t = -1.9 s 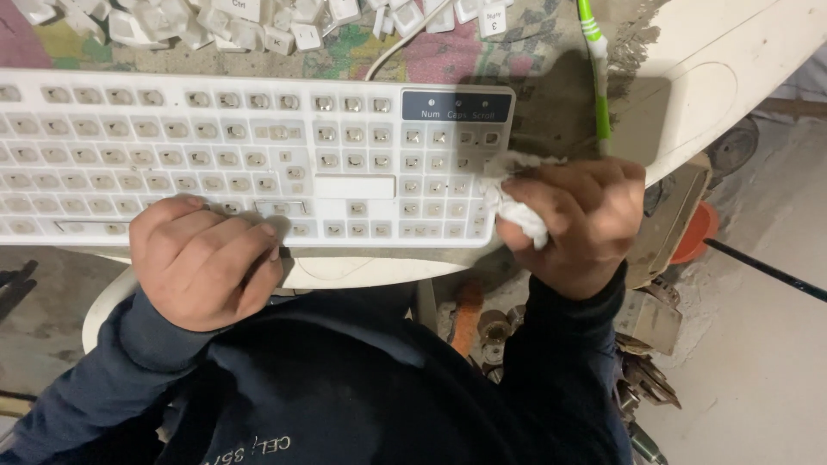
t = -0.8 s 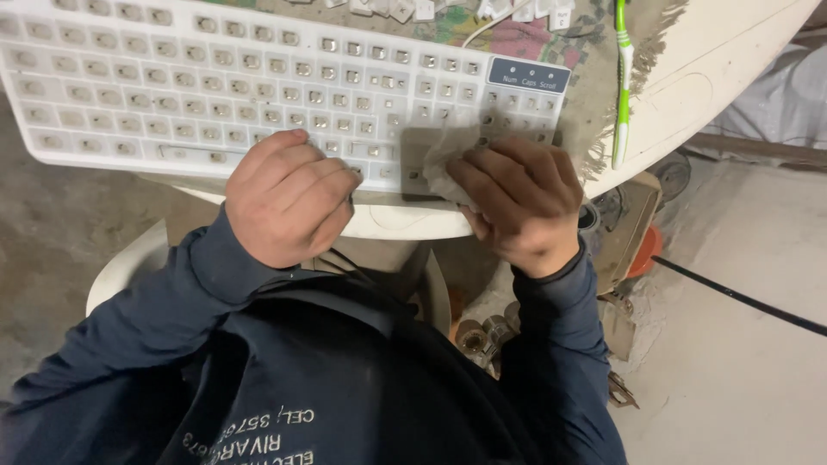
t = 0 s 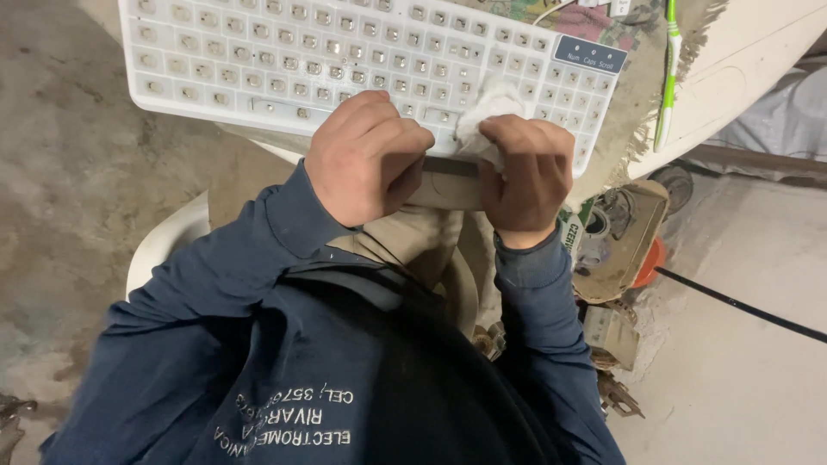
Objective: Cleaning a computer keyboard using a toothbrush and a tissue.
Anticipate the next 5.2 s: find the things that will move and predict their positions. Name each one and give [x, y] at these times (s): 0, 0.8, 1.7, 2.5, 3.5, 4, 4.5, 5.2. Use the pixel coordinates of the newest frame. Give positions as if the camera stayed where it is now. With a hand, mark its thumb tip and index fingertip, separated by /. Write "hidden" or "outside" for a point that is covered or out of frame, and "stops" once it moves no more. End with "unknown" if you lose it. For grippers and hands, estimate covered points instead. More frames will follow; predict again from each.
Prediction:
crumpled white tissue: [488, 119] [449, 99] [493, 84] [469, 66] [466, 66] hidden hidden hidden
green and white toothbrush: [672, 54] [672, 54] [672, 54] [672, 54] [672, 54] [672, 54] [697, 59] [726, 64]
left hand: [410, 153]/[424, 142] [407, 162]/[413, 139] [383, 153]/[386, 143] [388, 156]/[392, 143] [385, 163]/[392, 145] [396, 186]/[409, 164] [412, 223]/[426, 211] [263, 232]/[268, 222]
right hand: [486, 153]/[489, 125] [471, 99]/[459, 80] [488, 115]/[513, 92] [468, 119]/[467, 79] [486, 102]/[464, 87] [649, 45]/[648, 38] unknown

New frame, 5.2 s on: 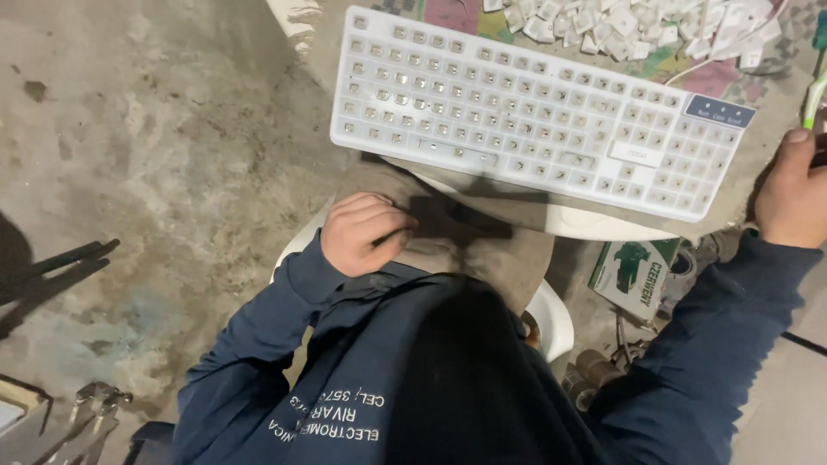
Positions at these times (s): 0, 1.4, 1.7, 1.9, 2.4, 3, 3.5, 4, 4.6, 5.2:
crumpled white tissue: hidden hidden hidden hidden [475, 114] [443, 110] [320, 90] [311, 84] [348, 81] [380, 102]
green and white toothbrush: [817, 88] outside [818, 66] [791, 75] [727, 98] [727, 98] hidden hidden hidden hidden
left hand: [403, 234]/[411, 224] [458, 251]/[461, 239] [448, 244]/[451, 234] [436, 243]/[435, 234] [446, 256]/[450, 245] [449, 262]/[455, 243] [346, 174]/[341, 156] [362, 138]/[344, 123] [351, 104]/[331, 64] [362, 99]/[361, 93]
right hand: [796, 146]/[801, 132] outside outside [798, 59]/[803, 52] [490, 124]/[487, 103] [467, 135]/[443, 99] [342, 101]/[317, 77] [341, 97]/[299, 68] [373, 108]/[341, 66] [509, 267]/[503, 251]

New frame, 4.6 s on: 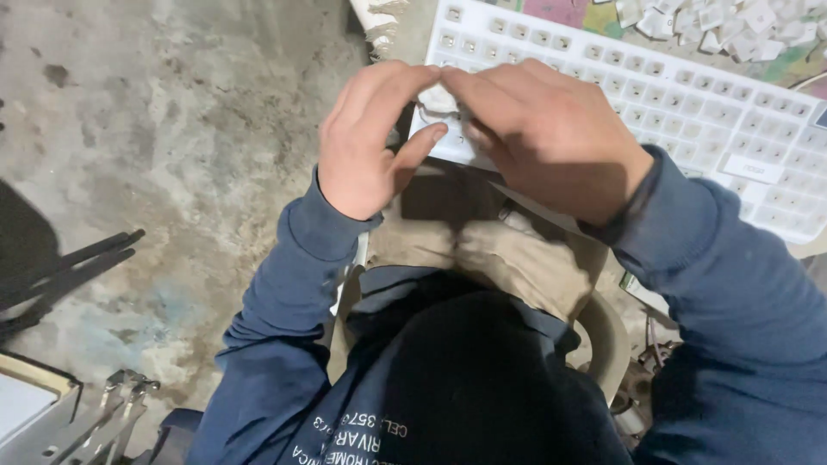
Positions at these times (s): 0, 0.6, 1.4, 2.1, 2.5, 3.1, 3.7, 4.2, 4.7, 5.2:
crumpled white tissue: [438, 99] [462, 119] [488, 129] [499, 131] hidden hidden [494, 111] [494, 127] [503, 127] [513, 127]
left hand: [434, 122]/[421, 80] [442, 115]/[442, 109] [463, 126]/[470, 115] [494, 133]/[494, 110] [484, 131]/[490, 122] [468, 123]/[478, 111] [473, 108]/[492, 94] [481, 133]/[496, 115] [495, 134]/[498, 124] [492, 123]/[516, 109]
right hand: [463, 132]/[436, 85] [570, 298]/[566, 282] [561, 277]/[557, 268] [550, 277]/[547, 265] [551, 278]/[548, 265] [548, 277]/[545, 263] [550, 278]/[542, 264] [546, 277]/[539, 265] [539, 280]/[533, 266] [538, 285]/[531, 265]

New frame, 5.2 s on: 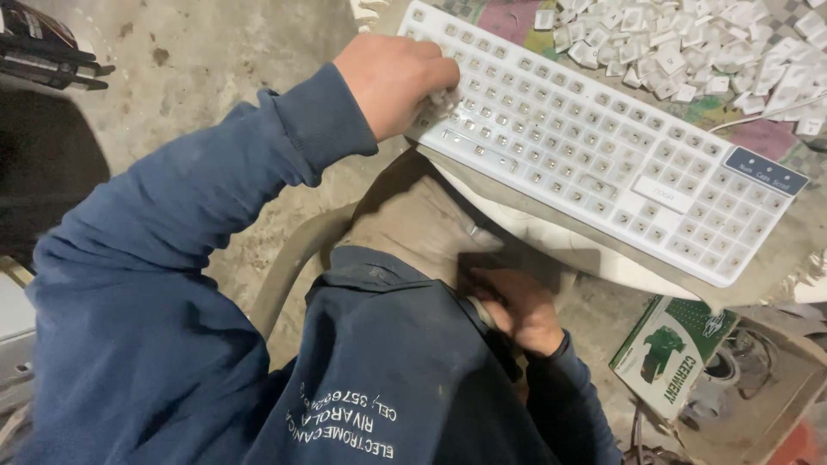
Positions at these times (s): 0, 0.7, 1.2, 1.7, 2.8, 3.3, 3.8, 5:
crumpled white tissue: [442, 99] [464, 104] [469, 113] [478, 108] [498, 140] [509, 140] [525, 151] [543, 162]
left hand: [423, 92]/[444, 82] [443, 105]/[463, 86] [457, 100]/[479, 91] [462, 113]/[487, 94] [477, 131]/[498, 121] [493, 138]/[516, 127] [497, 147]/[541, 134] [520, 149]/[556, 148]

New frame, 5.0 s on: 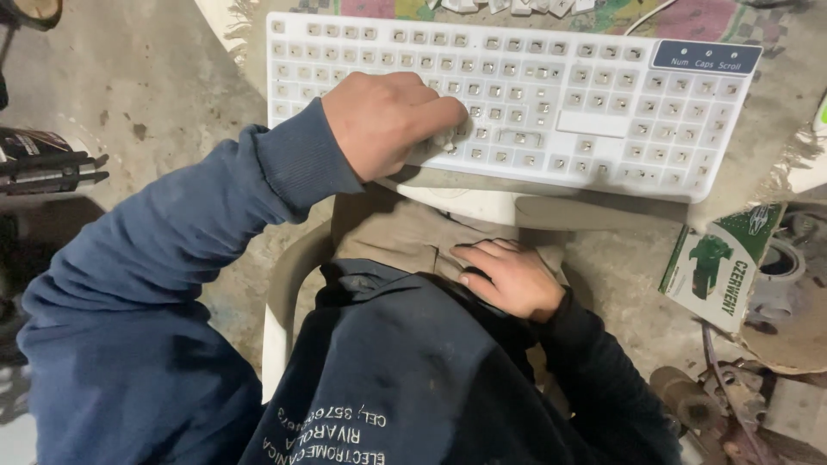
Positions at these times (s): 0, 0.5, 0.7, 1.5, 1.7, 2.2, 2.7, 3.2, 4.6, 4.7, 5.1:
crumpled white tissue: [448, 137] [469, 151] [474, 147] [510, 146] [496, 170] [465, 224] [439, 270] [514, 231] [510, 113] [507, 118] [481, 139]
left hand: [422, 134]/[451, 119] [448, 142]/[482, 130] [457, 142]/[490, 127] [483, 140]/[514, 126] [501, 141]/[522, 130] [501, 141]/[522, 130] [434, 279]/[432, 262] [409, 299]/[432, 244] [398, 260]/[405, 250] [404, 260]/[411, 251] [412, 249]/[417, 240]
right hand: [464, 280]/[456, 251] [464, 279]/[456, 250] [464, 280]/[456, 252] [466, 279]/[457, 248] [464, 281]/[456, 249] [464, 281]/[455, 249] [454, 301]/[478, 281] [517, 250]/[548, 225] [509, 122]/[516, 109] [506, 128]/[518, 108] [486, 143]/[484, 128]

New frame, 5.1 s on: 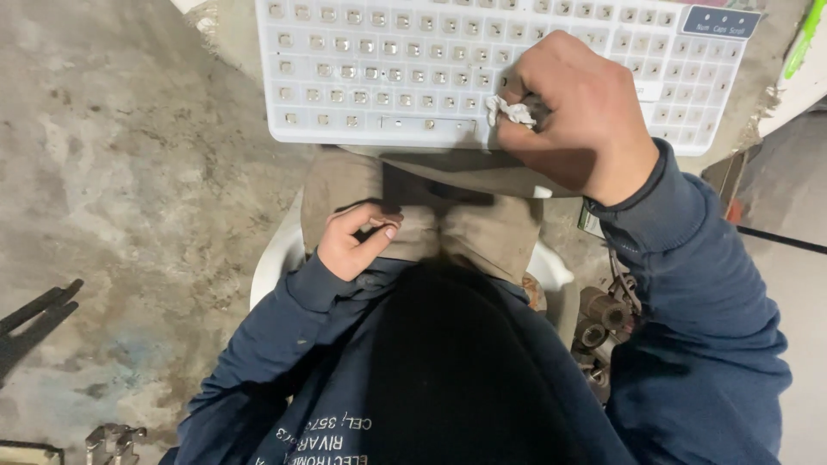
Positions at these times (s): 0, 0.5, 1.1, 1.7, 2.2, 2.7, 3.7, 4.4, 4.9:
crumpled white tissue: [512, 112] [511, 103] [491, 110] [488, 108] [480, 101] [460, 94] [437, 76] [425, 73] [421, 73]
left hand: [391, 229]/[395, 219] [393, 230]/[397, 219] [394, 230]/[399, 218] [395, 233]/[401, 222] [399, 235]/[399, 226] [401, 237]/[401, 230] [398, 237]/[405, 221] [406, 234]/[408, 218] [407, 231]/[409, 217]
right hand: [515, 118]/[520, 102] [513, 104]/[519, 92] [494, 113]/[502, 99] [485, 110]/[493, 95] [481, 106]/[487, 89] [462, 102]/[471, 86] [435, 88]/[446, 67] [418, 83]/[428, 58] [418, 88]/[419, 71]

